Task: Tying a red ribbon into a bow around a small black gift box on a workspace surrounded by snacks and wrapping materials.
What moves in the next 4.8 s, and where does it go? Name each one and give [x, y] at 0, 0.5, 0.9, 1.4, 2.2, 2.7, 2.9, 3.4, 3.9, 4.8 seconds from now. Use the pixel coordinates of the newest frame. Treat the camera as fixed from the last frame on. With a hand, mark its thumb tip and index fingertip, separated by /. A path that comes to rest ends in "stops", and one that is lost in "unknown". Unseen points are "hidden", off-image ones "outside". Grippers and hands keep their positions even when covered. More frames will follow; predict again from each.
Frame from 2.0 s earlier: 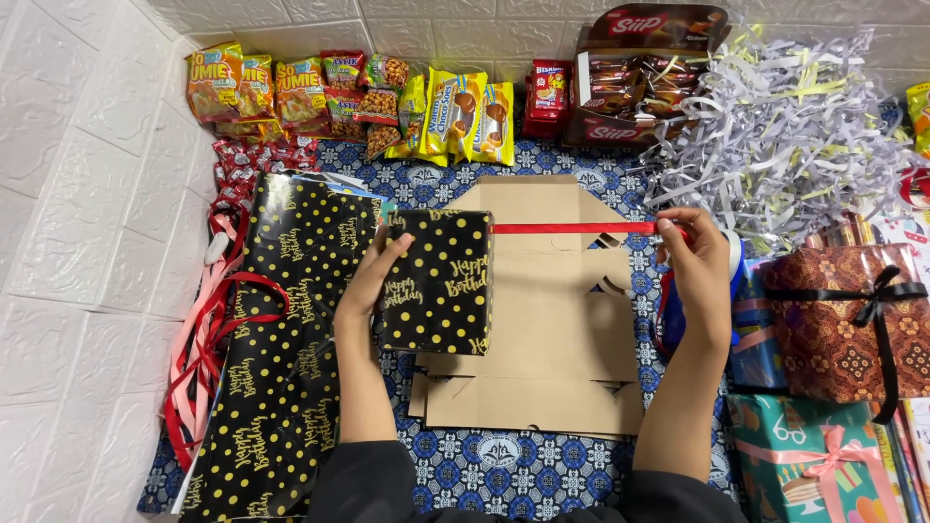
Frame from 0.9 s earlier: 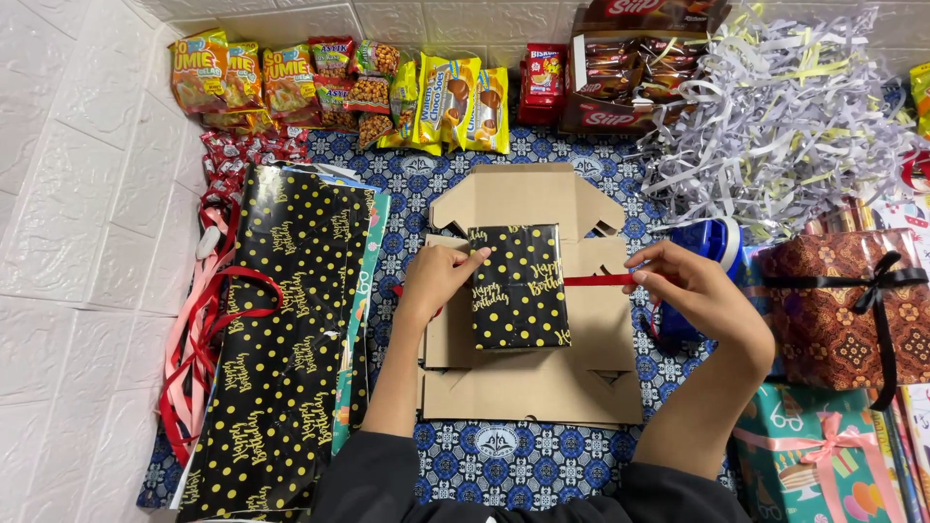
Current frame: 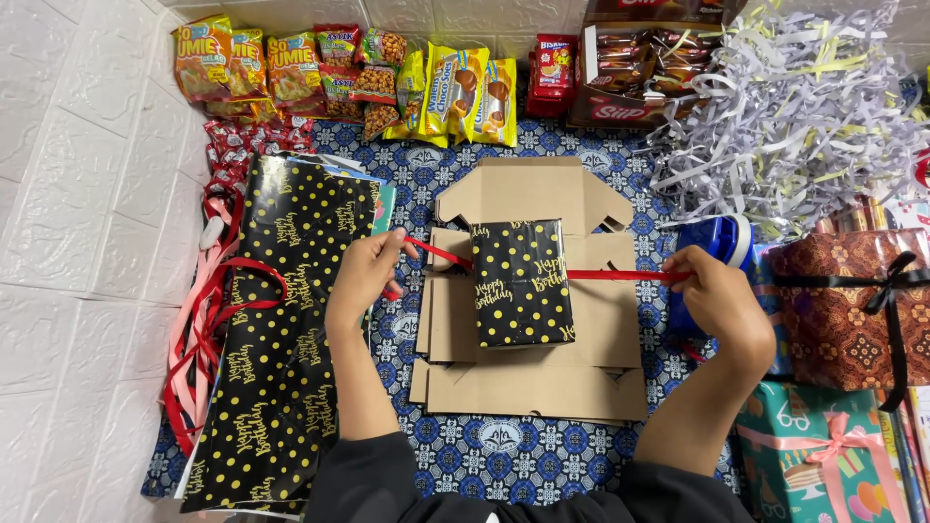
red ribbon: [589, 275] [587, 280] [586, 284] [584, 291] [581, 287] [579, 283] [578, 282] [577, 283] [574, 283] [569, 257]
left hand: [401, 232]/[418, 261] [365, 280]/[371, 282] [361, 278]/[365, 294] [328, 251]/[338, 263] [292, 256]/[305, 244] [278, 249]/[289, 240] [279, 244]/[278, 266] [280, 266]/[315, 268] [256, 270]/[246, 229] [471, 259]/[474, 229]
right hand: [707, 285]/[666, 275] [718, 280]/[702, 274] [741, 287]/[716, 276] [752, 290]/[732, 276] [779, 269]/[735, 258] [772, 255]/[751, 236] [775, 255]/[749, 229] [790, 253]/[766, 228] [799, 249]/[805, 249] [678, 232]/[663, 225]

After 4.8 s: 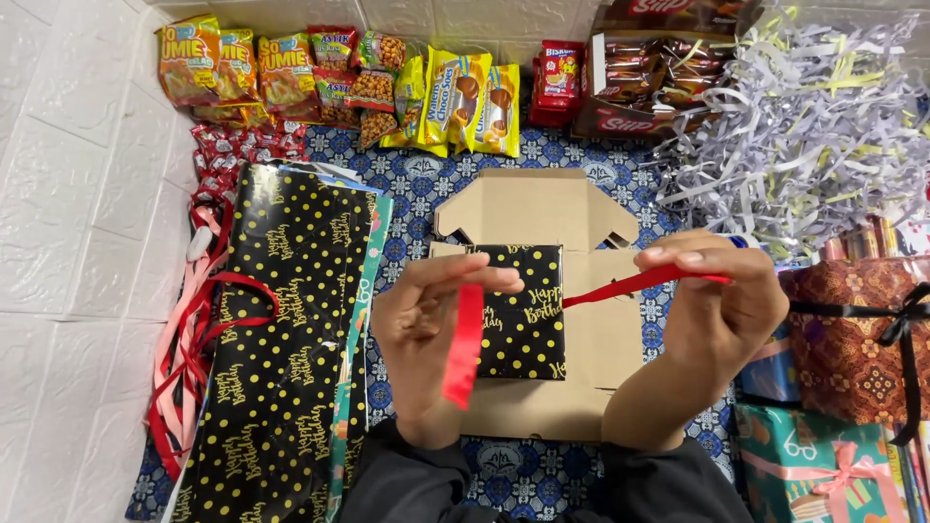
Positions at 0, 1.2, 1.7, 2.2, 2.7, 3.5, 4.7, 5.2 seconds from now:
red ribbon: [584, 298] [584, 313] [608, 309] [610, 327] [589, 312] [582, 316] [542, 291] [571, 299]
left hand: [477, 300]/[481, 266] [563, 286]/[554, 283] [603, 317]/[603, 307] [610, 327]/[607, 304] [596, 315]/[588, 287] [581, 311]/[585, 302] [547, 292]/[547, 283] [569, 307]/[579, 295]
right hand: [702, 271]/[686, 262] [635, 334]/[629, 321] [643, 305]/[648, 302] [618, 330]/[626, 320] [613, 334]/[619, 324] [607, 327]/[619, 326] [569, 315]/[560, 308] [572, 291]/[572, 278]

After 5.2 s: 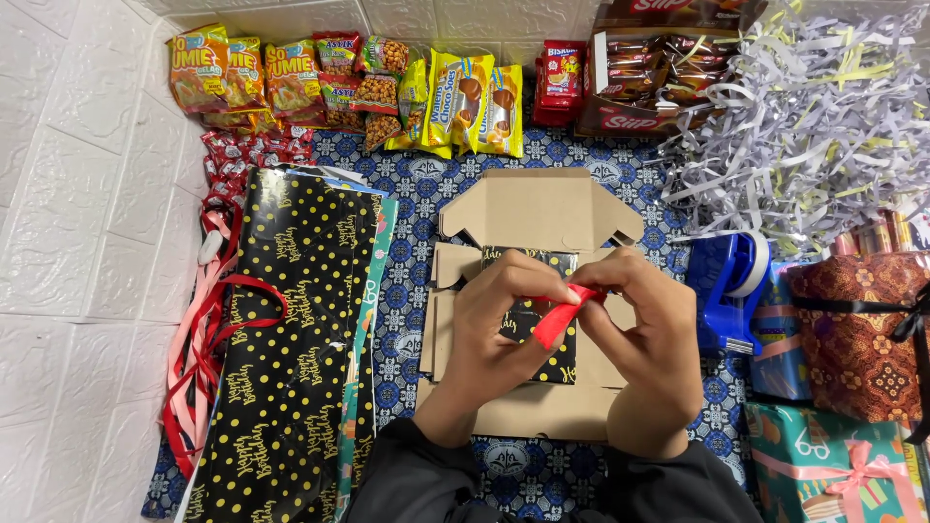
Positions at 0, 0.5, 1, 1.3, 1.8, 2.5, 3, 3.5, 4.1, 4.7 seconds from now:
small black gift box with gold dots: [529, 317] [529, 317] [529, 317] [529, 317] [529, 317] [529, 317] [539, 312] [555, 320] stops
red ribbon: [571, 301] [574, 295] [561, 267] [555, 266] [543, 287] [547, 287] [544, 285] [551, 282] [543, 290] [544, 288]
left hand: [568, 309]/[577, 297] [563, 311]/[570, 288] [537, 280]/[536, 265] [437, 269]/[434, 267] [376, 268]/[369, 279] [458, 252]/[443, 223] [519, 302]/[516, 280] [509, 295]/[505, 288] [510, 288]/[515, 291] [529, 292]/[535, 290]
right hand: [573, 292]/[573, 280] [608, 289]/[602, 259] [657, 246]/[673, 244] [722, 239]/[728, 233] [761, 271]/[752, 274] [689, 262]/[686, 232] [580, 295]/[590, 271] [590, 282]/[594, 269] [568, 286]/[580, 289] [563, 285]/[561, 287]

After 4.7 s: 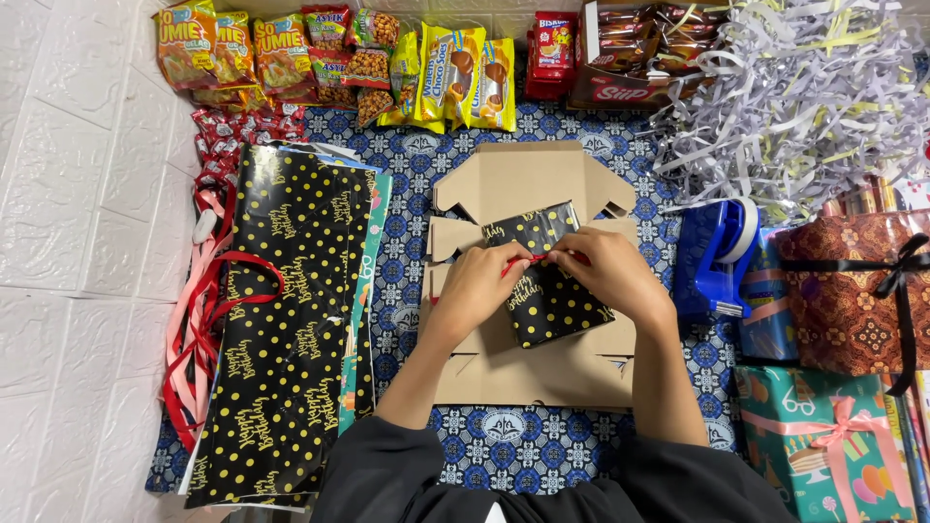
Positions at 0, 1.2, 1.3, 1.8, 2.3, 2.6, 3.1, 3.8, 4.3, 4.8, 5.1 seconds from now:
small black gift box with gold dots: [546, 276] [544, 270] [544, 270] [534, 289] [529, 333] [530, 313] [524, 291] [524, 299] stops
red ribbon: [536, 259] [538, 253] [539, 253] [531, 276] [530, 320] [532, 304] [524, 281] [527, 286] [522, 285] stops
left hand: [522, 262]/[528, 261] [521, 255]/[522, 264] [521, 255]/[524, 263] [515, 275]/[506, 277] [505, 325]/[520, 311] [509, 309]/[516, 302] [509, 289]/[512, 284] [511, 290]/[501, 292] [515, 286]/[502, 294] [502, 283]/[501, 293] [502, 277]/[493, 293]
right hand: [555, 254]/[554, 258] [557, 253]/[564, 264] [553, 252]/[562, 262] [550, 275]/[568, 283] [552, 321]/[569, 328] [551, 309]/[560, 314] [542, 288]/[543, 284] [551, 292]/[550, 298] [553, 282]/[549, 301] [521, 304]/[517, 308] [521, 302]/[519, 306]

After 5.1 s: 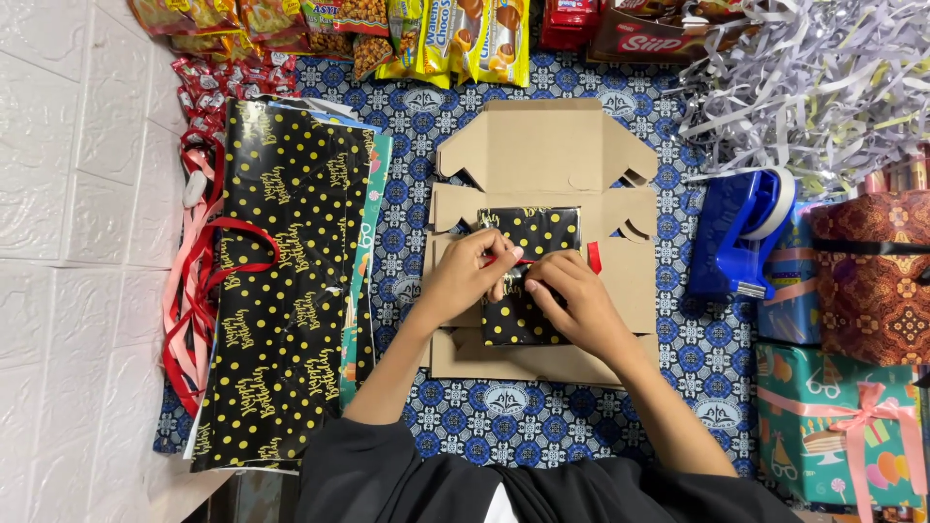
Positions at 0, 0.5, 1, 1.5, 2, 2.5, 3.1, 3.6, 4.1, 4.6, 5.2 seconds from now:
left hand: [510, 254]/[500, 272] [505, 252]/[522, 253] [517, 258]/[531, 255] [519, 262]/[538, 256] [522, 266]/[525, 251] [529, 266]/[527, 260] [520, 256]/[519, 254] [519, 255]/[519, 250] [524, 261]/[527, 259] [523, 266]/[530, 260] [524, 258]/[526, 256]
right hand: [530, 282]/[527, 286] [557, 271]/[535, 270] [555, 272]/[525, 267] [545, 274]/[533, 269] [537, 270]/[533, 260] [540, 269]/[538, 264] [530, 276]/[527, 274] [529, 269]/[528, 256] [534, 261]/[533, 254] [542, 264]/[531, 245] [543, 255]/[537, 255]

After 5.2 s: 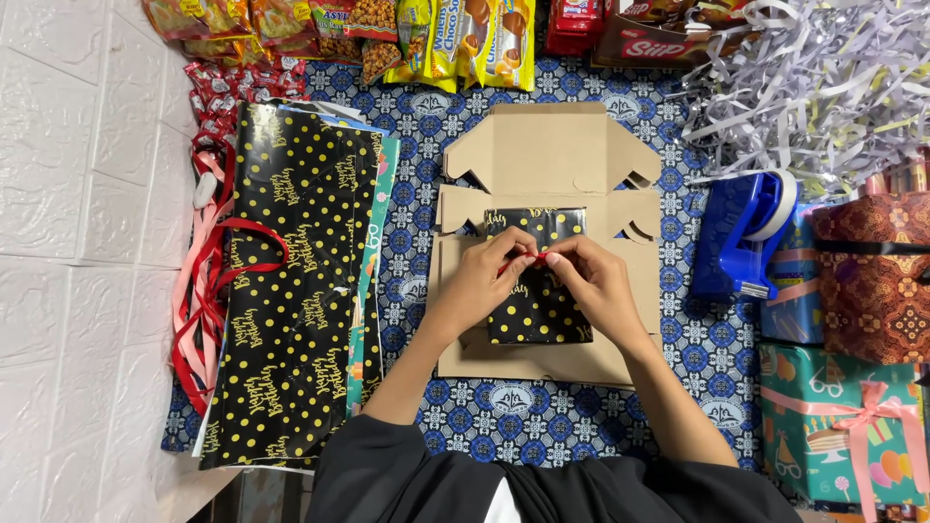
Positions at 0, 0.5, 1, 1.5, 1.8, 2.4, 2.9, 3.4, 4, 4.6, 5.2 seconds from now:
left hand: [532, 256]/[534, 254] [518, 254]/[519, 250] [508, 255]/[509, 251] [514, 251]/[506, 247] [508, 254]/[515, 244] [528, 316]/[535, 308] [527, 323]/[530, 323] [530, 272]/[522, 250] [510, 250]/[501, 251] [528, 266]/[528, 245] [526, 253]/[524, 252]
right hand: [551, 254]/[544, 253] [569, 250]/[570, 250] [577, 251]/[576, 251] [579, 263]/[573, 240] [573, 299]/[561, 289] [553, 340]/[547, 341] [562, 337]/[551, 339] [570, 273]/[572, 256] [588, 252]/[587, 253] [575, 260]/[565, 236] [575, 254]/[577, 248]

